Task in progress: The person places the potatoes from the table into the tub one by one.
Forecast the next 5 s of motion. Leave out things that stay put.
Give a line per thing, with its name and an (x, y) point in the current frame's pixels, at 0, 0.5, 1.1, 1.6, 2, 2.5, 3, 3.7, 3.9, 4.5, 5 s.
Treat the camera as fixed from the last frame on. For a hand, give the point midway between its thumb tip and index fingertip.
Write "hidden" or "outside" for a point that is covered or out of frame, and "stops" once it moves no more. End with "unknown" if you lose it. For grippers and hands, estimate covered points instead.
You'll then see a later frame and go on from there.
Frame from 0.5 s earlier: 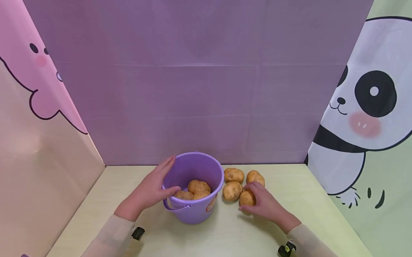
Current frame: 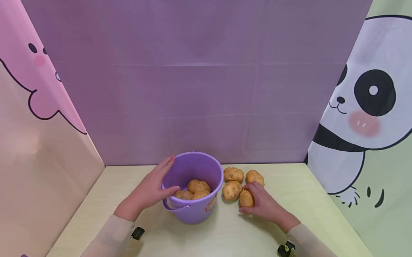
yellow-brown potato: (247, 200) (247, 200) (247, 196) (245, 191) (244, 187) (243, 179) (237, 172) (223, 164) (219, 163) (204, 161) (194, 163)
right hand: (234, 198) (235, 198) (235, 194) (233, 188) (231, 184) (229, 178) (224, 173) (210, 165) (207, 163) (192, 162) (183, 164)

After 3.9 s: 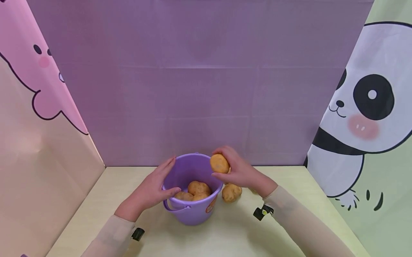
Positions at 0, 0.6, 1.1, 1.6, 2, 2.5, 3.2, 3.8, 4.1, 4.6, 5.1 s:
yellow-brown potato: (220, 164) (204, 162) (194, 165) (188, 166) (187, 167) (186, 174) (191, 186) stops
right hand: (207, 165) (192, 163) (183, 166) (178, 168) (177, 169) (176, 168) (179, 162) (202, 154) (216, 158) (231, 160) (241, 163)

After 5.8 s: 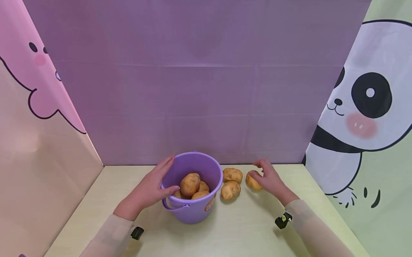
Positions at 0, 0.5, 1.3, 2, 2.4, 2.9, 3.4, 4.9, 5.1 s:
yellow-brown potato: (254, 181) (253, 180) (253, 178) (253, 177) (254, 176) (254, 173) (248, 170) (233, 155) (230, 155)
right hand: (245, 169) (243, 171) (242, 173) (242, 173) (243, 172) (242, 170) (236, 166) (220, 153) (216, 153)

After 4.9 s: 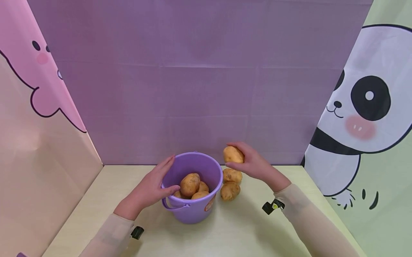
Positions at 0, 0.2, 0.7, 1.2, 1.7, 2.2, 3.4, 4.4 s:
yellow-brown potato: (234, 156) (230, 155) (217, 155) (209, 159) (207, 161) (206, 162) (205, 182) (205, 182)
right hand: (220, 154) (216, 153) (205, 155) (197, 157) (194, 160) (194, 161) (196, 161) (221, 164)

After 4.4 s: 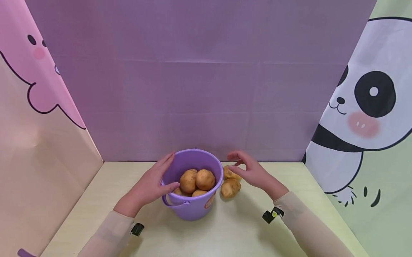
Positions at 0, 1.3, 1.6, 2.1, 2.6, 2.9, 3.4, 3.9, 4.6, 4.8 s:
yellow-brown potato: (230, 188) (230, 188) (230, 189) (229, 189) (229, 190) (230, 192) (230, 191) (232, 187) (236, 181) (238, 179)
right hand: (221, 162) (220, 186) (219, 188) (218, 188) (219, 191) (219, 193) (219, 191) (221, 187) (224, 180) (225, 178)

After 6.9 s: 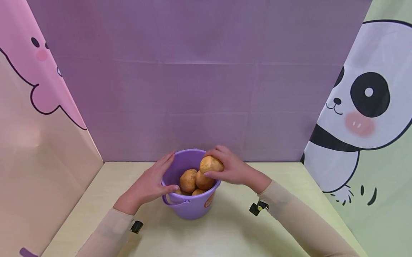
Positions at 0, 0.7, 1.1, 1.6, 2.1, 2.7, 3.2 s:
yellow-brown potato: (211, 166) (198, 170) (193, 171) (190, 171) (188, 171) (184, 192) (184, 192)
right hand: (199, 167) (187, 169) (183, 171) (180, 171) (178, 171) (180, 170) (186, 165)

